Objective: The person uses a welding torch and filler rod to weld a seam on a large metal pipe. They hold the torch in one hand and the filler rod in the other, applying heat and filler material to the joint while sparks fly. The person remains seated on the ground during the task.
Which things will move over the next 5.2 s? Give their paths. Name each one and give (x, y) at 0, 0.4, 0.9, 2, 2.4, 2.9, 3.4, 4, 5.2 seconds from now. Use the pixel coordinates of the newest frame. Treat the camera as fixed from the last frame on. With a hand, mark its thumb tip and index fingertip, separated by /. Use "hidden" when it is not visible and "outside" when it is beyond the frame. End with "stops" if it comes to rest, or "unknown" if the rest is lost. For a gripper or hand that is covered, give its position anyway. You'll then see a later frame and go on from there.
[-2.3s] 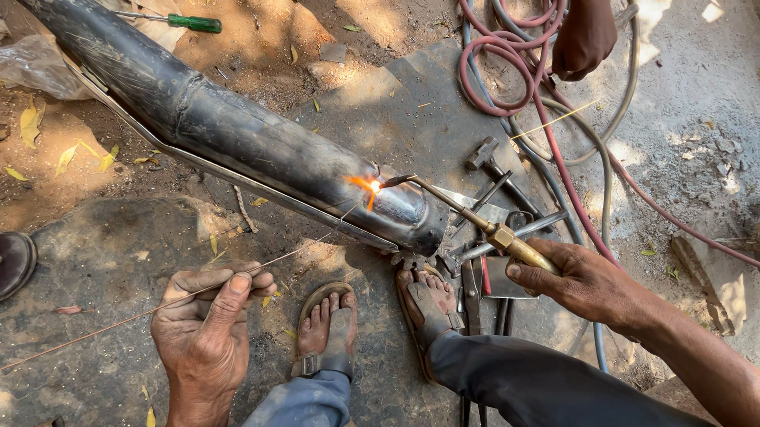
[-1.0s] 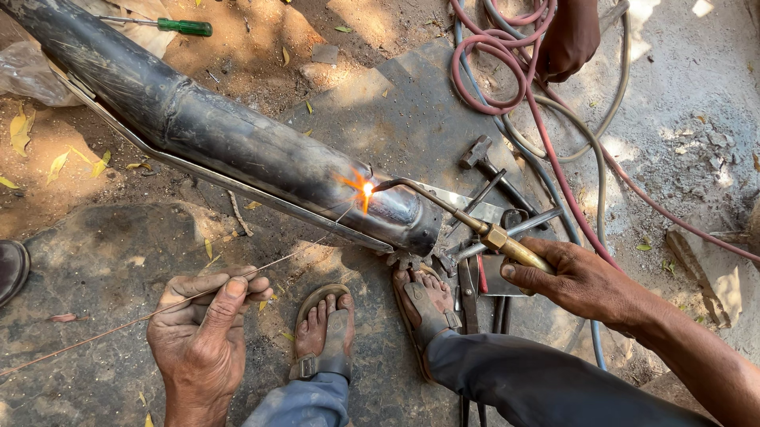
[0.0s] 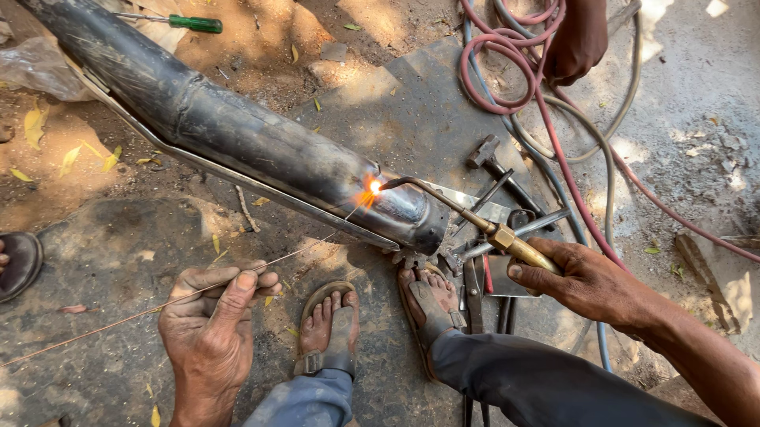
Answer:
left hand: (243, 282)/(234, 273) (243, 280)/(234, 272) (244, 279)/(233, 272) (247, 279)/(237, 272) (248, 279)/(239, 272) (246, 277)/(240, 270) (247, 275)/(241, 269) (250, 275)/(245, 269) (256, 271)/(251, 265)

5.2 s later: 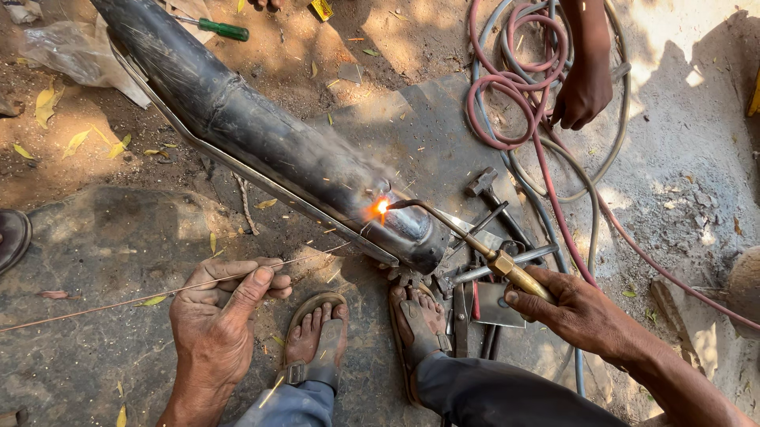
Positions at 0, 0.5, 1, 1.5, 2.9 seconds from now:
brass gas welding torch: (501, 263) (502, 264) (501, 263) (503, 264) (324, 286)
thin copper filler rod: (192, 287) (194, 287) (194, 288) (194, 287) (127, 426)
left hand: (262, 274)/(257, 267) (262, 275)/(257, 267) (263, 275)/(259, 267) (261, 275)/(256, 266) (328, 290)/(331, 270)
right hand: (509, 295)/(502, 290) (508, 296)/(504, 294) (509, 295)/(506, 291) (511, 295)/(508, 292) (352, 317)/(359, 291)

